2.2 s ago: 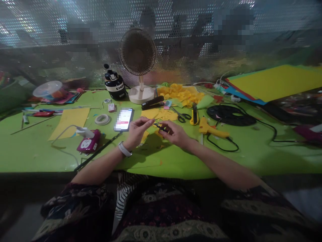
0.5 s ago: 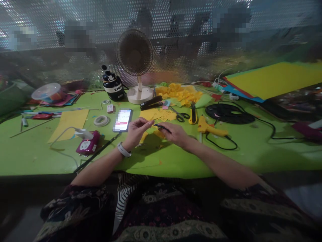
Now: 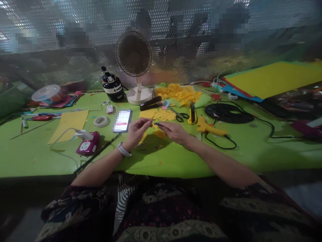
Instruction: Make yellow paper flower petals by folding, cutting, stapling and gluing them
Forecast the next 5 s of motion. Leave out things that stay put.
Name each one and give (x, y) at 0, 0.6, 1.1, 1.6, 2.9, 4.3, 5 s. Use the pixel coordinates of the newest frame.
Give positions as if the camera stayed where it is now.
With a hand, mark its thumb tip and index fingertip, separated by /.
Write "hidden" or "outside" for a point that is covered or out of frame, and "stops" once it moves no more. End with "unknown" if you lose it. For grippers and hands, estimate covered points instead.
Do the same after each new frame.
small yellow paper strip: (153, 123) (153, 124) (152, 124) (153, 123) (145, 116) (160, 127) (158, 126)
small blue-handled snips: (160, 125) (160, 125) (161, 127) (160, 124) (174, 129) stops
left hand: (152, 123)/(151, 122) (152, 123)/(151, 123) (152, 123)/(150, 124) (152, 122)/(152, 122) (145, 115)/(144, 117) (157, 129)/(159, 128) (155, 130)/(158, 128)
right hand: (159, 128)/(154, 124) (159, 128)/(154, 124) (158, 130)/(154, 124) (160, 128)/(154, 123) (172, 117)/(178, 118) (164, 126)/(161, 123) (161, 128)/(158, 125)

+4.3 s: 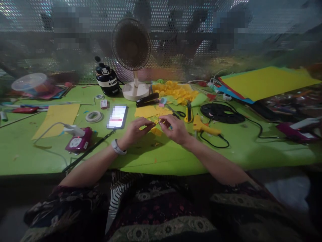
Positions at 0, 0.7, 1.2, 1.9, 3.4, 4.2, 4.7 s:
small yellow paper strip: (157, 124) (155, 123) (142, 113) (152, 129) (144, 116) stops
yellow hot glue gun: (202, 126) (202, 126) (202, 126) (202, 126) (202, 126) (212, 118) (187, 110)
left hand: (154, 126)/(155, 126) (151, 127)/(154, 125) (144, 116)/(145, 112) (153, 131)/(152, 128) (146, 117)/(142, 118) (149, 120)/(146, 119) (149, 118)/(144, 118)
right hand: (160, 123)/(158, 120) (157, 125)/(154, 122) (161, 120)/(158, 119) (162, 121)/(159, 120) (208, 130)/(206, 121) (211, 125)/(214, 119) (180, 119)/(180, 115)

